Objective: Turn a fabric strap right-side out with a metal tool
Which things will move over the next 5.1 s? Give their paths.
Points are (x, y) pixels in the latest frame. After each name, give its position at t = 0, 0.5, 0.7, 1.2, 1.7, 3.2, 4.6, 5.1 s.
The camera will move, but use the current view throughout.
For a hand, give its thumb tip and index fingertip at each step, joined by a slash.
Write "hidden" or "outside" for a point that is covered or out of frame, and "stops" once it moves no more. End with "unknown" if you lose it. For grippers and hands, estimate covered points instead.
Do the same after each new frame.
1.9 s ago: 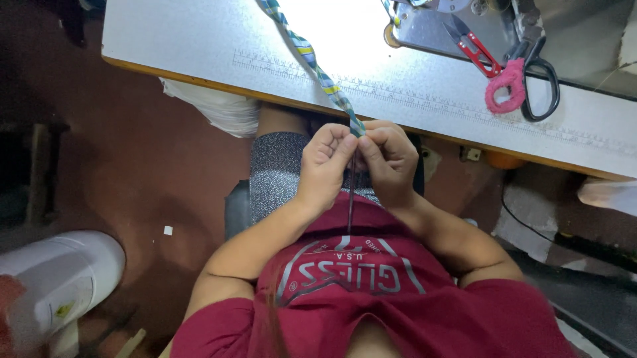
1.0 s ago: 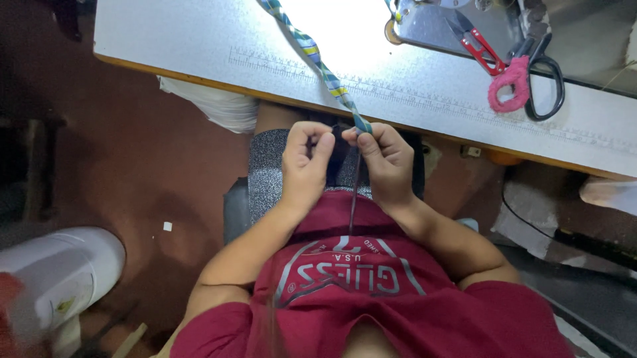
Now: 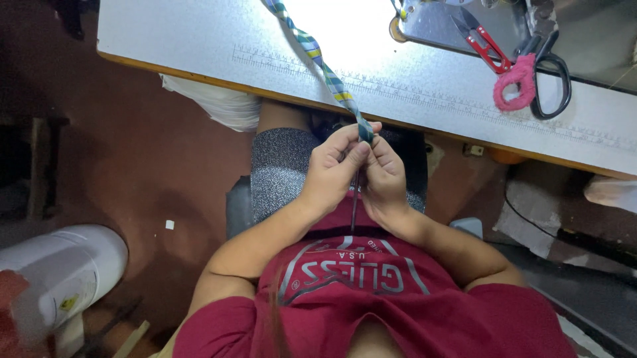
green plaid fabric strap: (315, 52) (313, 49) (319, 51) (319, 51) (319, 49) (273, 35) outside outside
thin metal turning rod: (355, 197) (348, 194) (351, 200) (351, 195) (356, 185) (362, 105) (353, 34) (338, 30)
left hand: (365, 140)/(374, 130) (349, 130)/(367, 135) (352, 139)/(367, 146) (352, 144)/(362, 162) (356, 122)/(357, 115) (331, 76)/(316, 54) (312, 7)/outside (314, 13)/outside
right hand: (365, 141)/(358, 148) (371, 151)/(364, 149) (374, 137)/(357, 132) (355, 135)/(346, 138) (370, 120)/(365, 137) (363, 118)/(361, 107) (395, 57)/(361, 36) (380, 46)/(341, 25)

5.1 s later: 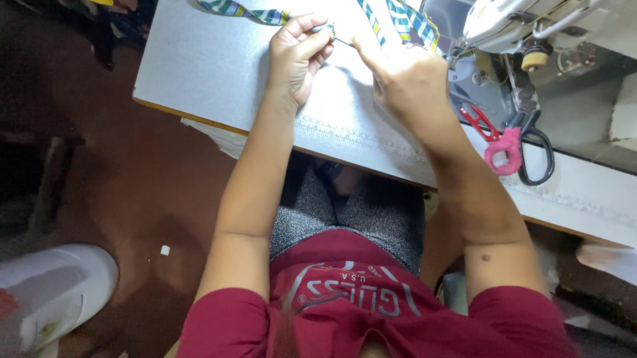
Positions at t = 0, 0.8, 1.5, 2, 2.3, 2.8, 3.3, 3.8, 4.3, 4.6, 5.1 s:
green plaid fabric strap: (241, 12) (260, 10) (246, 7) (240, 8) (241, 7) (242, 10) (240, 1) (254, 21) (285, 76) (328, 104) (347, 114)
thin metal turning rod: (350, 45) (392, 91) (372, 71) (349, 63) (340, 60) (345, 51) (334, 62) (331, 93) (326, 187) (361, 235) (365, 240)
left hand: (331, 33)/(327, 18) (333, 29)/(327, 15) (321, 19)/(314, 3) (325, 23)/(309, 8) (322, 24)/(302, 10) (318, 19)/(320, 31) (327, 27)/(331, 45) (321, 49)/(334, 55) (321, 126)/(336, 148) (367, 183)/(376, 202) (367, 206)/(370, 212)
right hand: (384, 60)/(353, 40) (361, 70)/(337, 34) (355, 57)/(338, 32) (345, 60)/(330, 30) (338, 52)/(328, 24) (341, 49)/(334, 26) (337, 45)/(331, 21) (330, 66)/(326, 30) (350, 164)/(336, 152) (378, 174)/(367, 166) (359, 185)/(351, 199)

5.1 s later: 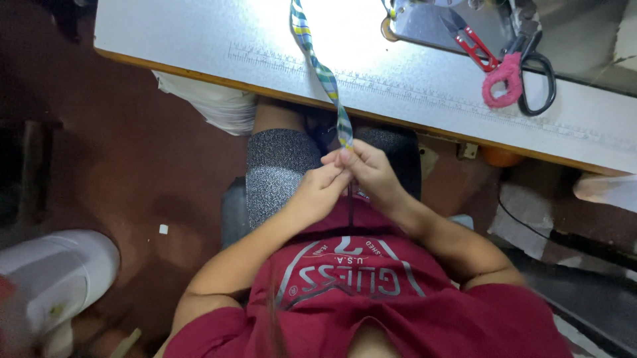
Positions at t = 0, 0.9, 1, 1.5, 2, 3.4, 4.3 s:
green plaid fabric strap: (320, 70) (364, 76) (372, 74) (333, 104) (364, 127) (360, 153) (295, 118)
thin metal turning rod: (350, 204) (356, 198) (356, 196) (351, 197) (358, 198) (356, 184) (324, 150)
left hand: (349, 169)/(354, 175) (357, 176)/(365, 180) (354, 177)/(356, 187) (354, 143)/(355, 139) (365, 176)/(360, 188) (352, 150)/(352, 136) (251, 76)/(275, 81)
right hand: (340, 147)/(333, 163) (359, 140)/(346, 142) (353, 143)/(343, 151) (343, 175)/(341, 181) (356, 144)/(349, 146) (353, 149)/(347, 147) (341, 168)/(332, 174)

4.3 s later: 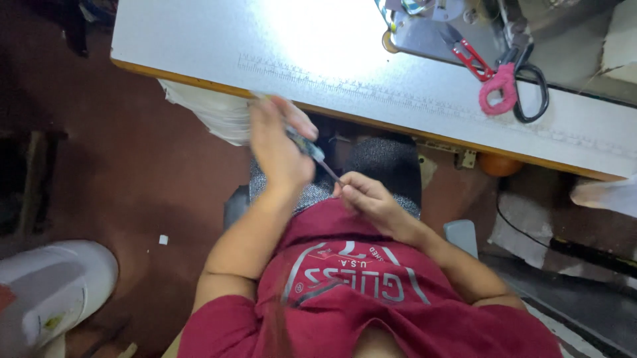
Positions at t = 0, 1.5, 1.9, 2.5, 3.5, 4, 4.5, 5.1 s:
green plaid fabric strap: (302, 141) (414, 121) (479, 155) (500, 164) (400, 54) outside stops
thin metal turning rod: (328, 170) (389, 51) stops
left hand: (260, 102)/(283, 106) (350, 167)/(352, 180) (313, 195)/(313, 212) (370, 216)/(380, 130) unknown
right hand: (345, 188)/(336, 193) (538, 26)/(503, 55) unknown

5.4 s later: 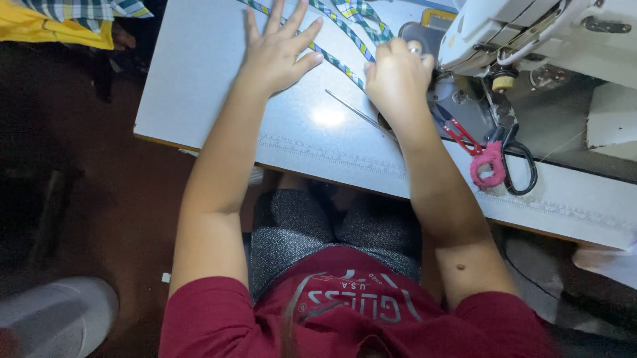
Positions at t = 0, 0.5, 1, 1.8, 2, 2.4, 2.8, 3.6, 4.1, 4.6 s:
thin metal turning rod: (370, 119) (370, 119) (370, 119) (370, 119) (368, 130) (341, 97) (376, 141) (325, 71) (409, 88) (422, 101)
green plaid fabric strap: (370, 25) (315, 38) (295, 51) (213, 25) (210, 26) (207, 29) (213, 34) (287, 43) (360, 78) (376, 77)
left hand: (320, 53)/(320, 18) (286, 34)/(277, 48) (300, 22)/(293, 0) (291, 40)/(273, 12) (281, 27)/(259, 1) (276, 27)/(273, 16) (281, 29)/(274, 20) (291, 47)/(281, 34) (361, 93)/(372, 77) (386, 99)/(383, 101)
right hand: (370, 63)/(380, 55) (348, 73)/(344, 39) (311, 94)/(313, 60) (315, 123)/(326, 112) (329, 107)/(328, 111) (337, 85)/(338, 83) (335, 95)/(323, 85) (332, 79)/(326, 72) (420, 105)/(406, 101) (412, 107)/(409, 91)

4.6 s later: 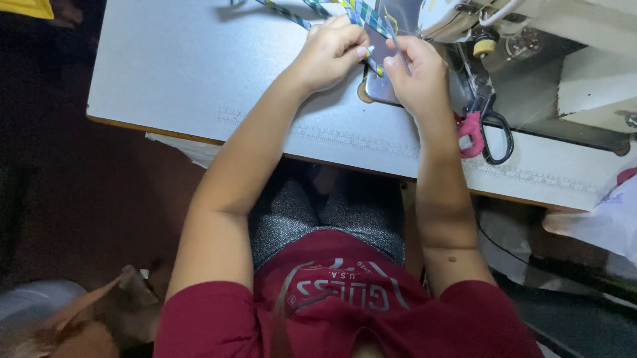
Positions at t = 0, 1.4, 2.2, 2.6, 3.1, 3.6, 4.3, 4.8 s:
thin metal turning rod: (400, 53) (358, 46) (310, 26) stops
green plaid fabric strap: (353, 25) (192, 11) (199, 5) (203, 3) (206, 1) stops
left hand: (365, 52)/(362, 53) outside outside outside outside outside outside (294, 6)/outside
right hand: (391, 58)/(387, 41) (359, 50)/(356, 45) (312, 35)/(302, 13) (313, 31)/(300, 10) (312, 29)/(298, 8) (311, 28)/(298, 10) (316, 30)/outside (313, 35)/outside

